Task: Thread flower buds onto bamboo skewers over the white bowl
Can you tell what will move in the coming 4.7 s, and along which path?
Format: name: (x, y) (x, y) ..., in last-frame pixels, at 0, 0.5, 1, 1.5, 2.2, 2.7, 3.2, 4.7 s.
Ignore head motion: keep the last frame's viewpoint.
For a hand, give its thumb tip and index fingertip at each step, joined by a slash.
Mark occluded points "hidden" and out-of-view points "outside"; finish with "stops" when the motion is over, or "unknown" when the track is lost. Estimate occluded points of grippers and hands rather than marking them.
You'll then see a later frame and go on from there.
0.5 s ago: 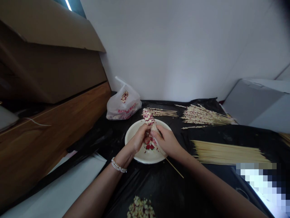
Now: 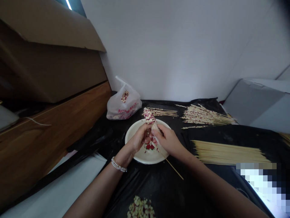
right hand: (153, 131)/(151, 132) (151, 133)/(149, 131) (153, 132)/(151, 127) (153, 132)/(150, 128) (155, 131)/(153, 125) (155, 134)/(152, 125) (155, 137)/(152, 128) (154, 136)/(152, 129)

